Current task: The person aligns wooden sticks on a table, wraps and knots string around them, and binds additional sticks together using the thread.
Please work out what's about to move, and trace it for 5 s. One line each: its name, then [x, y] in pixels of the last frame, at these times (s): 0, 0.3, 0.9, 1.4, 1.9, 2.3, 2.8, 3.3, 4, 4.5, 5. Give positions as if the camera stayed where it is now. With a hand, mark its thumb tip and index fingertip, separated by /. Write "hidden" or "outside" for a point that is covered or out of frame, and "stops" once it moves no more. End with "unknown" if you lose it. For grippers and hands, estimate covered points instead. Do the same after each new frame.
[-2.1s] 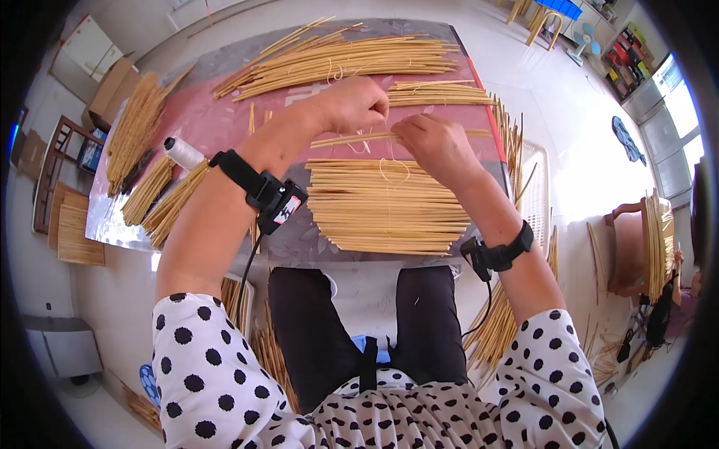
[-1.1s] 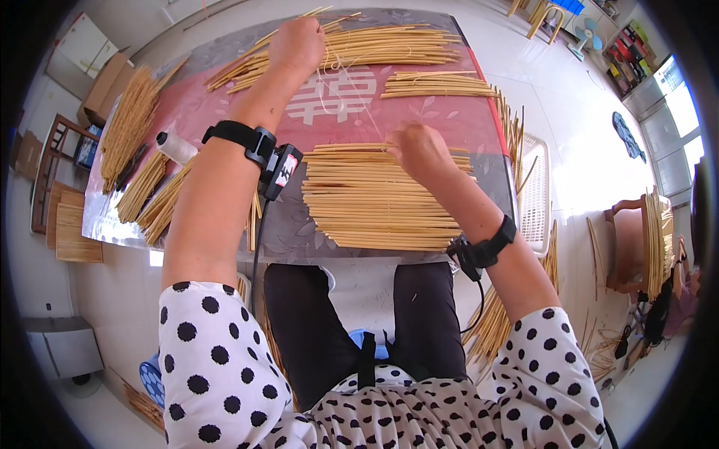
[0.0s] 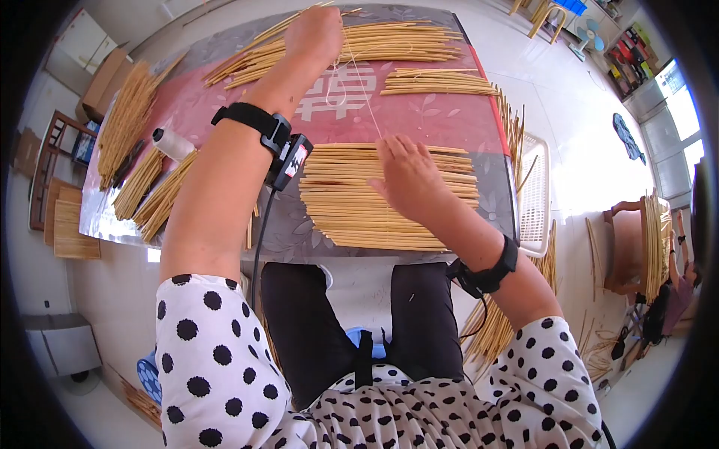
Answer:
white string with needle: [346, 73] [347, 73] [353, 76] [348, 100] [352, 91] [354, 91] [355, 95] [350, 104] stops
left hand: [337, 22]/[333, 25] [337, 19]/[332, 23] [342, 30]/[338, 28] [323, 105]/[328, 101] [371, 134]/[375, 130] [378, 129]/[380, 126] [373, 133]/[381, 122] [379, 194]/[367, 143] [387, 193]/[369, 145] [400, 204]/[380, 154] [398, 204]/[380, 153]
right hand: [376, 178]/[382, 143] [363, 193]/[386, 145] [364, 200]/[387, 150] [401, 183]/[413, 141] [378, 186]/[392, 160] [369, 193]/[388, 160] [365, 202]/[390, 165] [396, 189]/[411, 146] [395, 191]/[413, 151] [431, 147]/[432, 125] [457, 102]/[455, 91]

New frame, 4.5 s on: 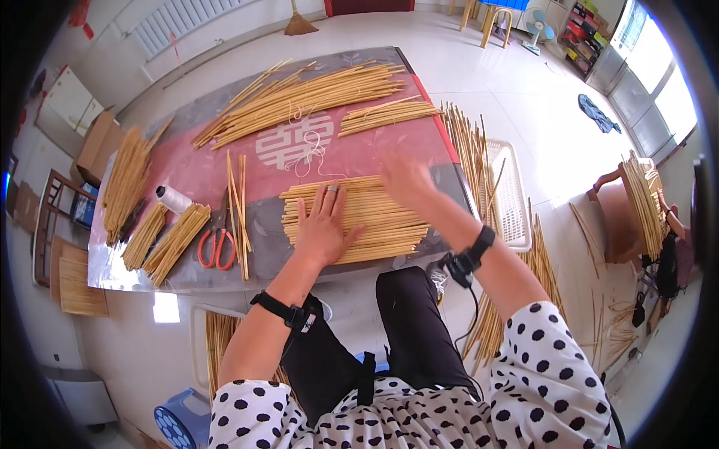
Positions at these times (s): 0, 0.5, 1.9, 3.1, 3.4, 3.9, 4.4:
small bundle of wooden sticks: [388, 114] [389, 120] [454, 122] [416, 113] [402, 115] stops
pair of wooden sticks: hidden hidden [393, 147] [393, 147] [393, 147] [393, 147] [400, 168]
left hand: [363, 226]/[340, 187] [362, 226]/[340, 187] [365, 229]/[341, 187] [381, 278]/[380, 235] [380, 278]/[375, 236] stops
right hand: [382, 173]/[382, 154] [403, 130]/[400, 120] [446, 132]/[450, 127] [419, 129]/[421, 122] [407, 125]/[409, 114] [412, 153]/[414, 147] [410, 173]/[410, 175]

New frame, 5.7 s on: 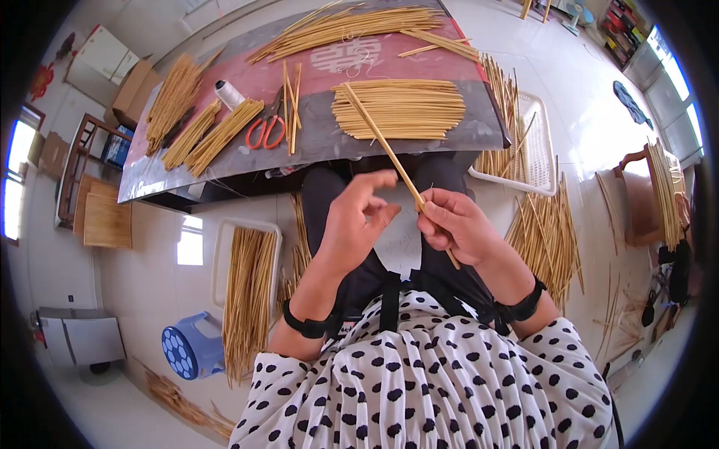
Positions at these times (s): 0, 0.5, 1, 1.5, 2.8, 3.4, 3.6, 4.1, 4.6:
pair of wooden sticks: [402, 174] [397, 184] [413, 176] [375, 180] [398, 160] [415, 143] [405, 144] [372, 163] [368, 167]
left hand: [399, 205]/[394, 190] [373, 163]/[371, 170] [408, 198]/[395, 175] [358, 161]/[367, 162] [424, 209]/[421, 201] [415, 220]/[409, 223] [415, 212]/[407, 197] [380, 165]/[385, 162] [375, 164]/[379, 166]
right hand: [428, 201]/[421, 212] [426, 217]/[419, 222] [437, 208]/[434, 214] [436, 214]/[427, 221] [438, 202]/[431, 208] [448, 190]/[440, 197] [444, 196]/[438, 203] [434, 210]/[429, 218] [428, 196]/[424, 190]

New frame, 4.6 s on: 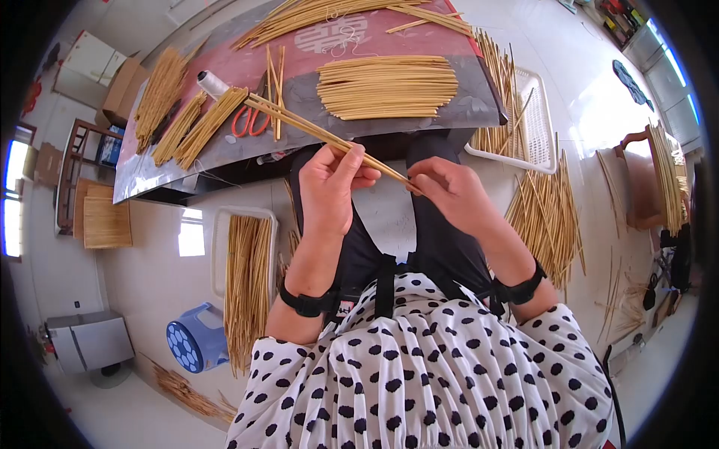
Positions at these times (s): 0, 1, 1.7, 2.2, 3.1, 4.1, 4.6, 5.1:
pair of wooden sticks: [351, 152] [379, 119] [384, 40] [390, 52] [367, 48] [372, 66] [413, 49] [428, 43]
left hand: [357, 148]/[362, 149] [306, 99]/[308, 89] [320, 48]/[322, 50] [336, 52]/[336, 55] [333, 49]/[335, 50] [339, 64]/[342, 66] [331, 51]/[327, 50] [321, 45]/[318, 46]
right hand: [418, 180]/[413, 173] [434, 136]/[427, 132] [440, 34]/[440, 41] [441, 52]/[440, 52] [390, 43]/[389, 42] [403, 65]/[401, 70] [434, 60]/[433, 67] [445, 57]/[442, 65]

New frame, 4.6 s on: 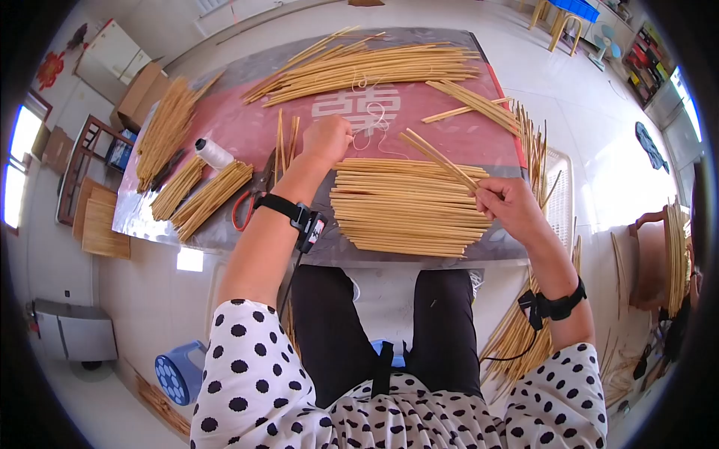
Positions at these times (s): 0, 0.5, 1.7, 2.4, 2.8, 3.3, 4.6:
white string with needle: [372, 121] [373, 123] [416, 322] [407, 331] [408, 331] [409, 334] [415, 333]
pair of wooden sticks: [455, 171] [475, 171] [438, 322] [444, 332] [442, 325] [435, 333] [428, 348]
left hand: [353, 138]/[349, 136] [341, 131]/[339, 129] [423, 369]/[418, 366] [420, 378]/[426, 365] [420, 375]/[426, 365] [421, 374]/[424, 369] [420, 377]/[423, 372]
right hand: [478, 192]/[473, 199] [492, 196]/[485, 204] [452, 346]/[438, 346] [454, 354]/[439, 353] [454, 353]/[440, 349] [447, 359]/[434, 355] [445, 366]/[439, 350]

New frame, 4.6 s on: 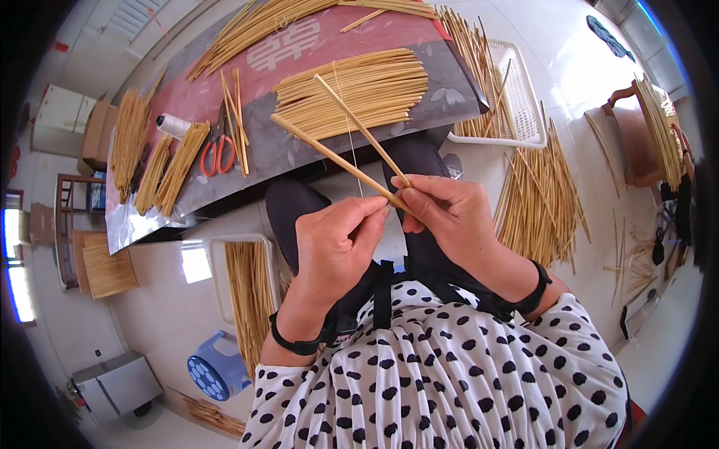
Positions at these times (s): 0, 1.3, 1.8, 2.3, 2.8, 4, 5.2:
white string with needle: [354, 157] [354, 155] [354, 156] [355, 155] [354, 152] [350, 134] [295, 11]
pair of wooden sticks: [380, 180] [384, 181] [386, 189] [387, 188] [377, 190] [360, 164] [320, 40]
left hand: [382, 212]/[382, 204] [383, 213]/[383, 205] [383, 216]/[385, 207] [383, 208]/[383, 200] [380, 208]/[380, 202] [361, 169]/[346, 173] outside
right hand: [405, 193]/[395, 182] [409, 192]/[403, 183] [411, 198]/[408, 186] [401, 212]/[401, 191] [401, 202]/[395, 186] [392, 187]/[381, 161] [344, 47]/[327, 34]

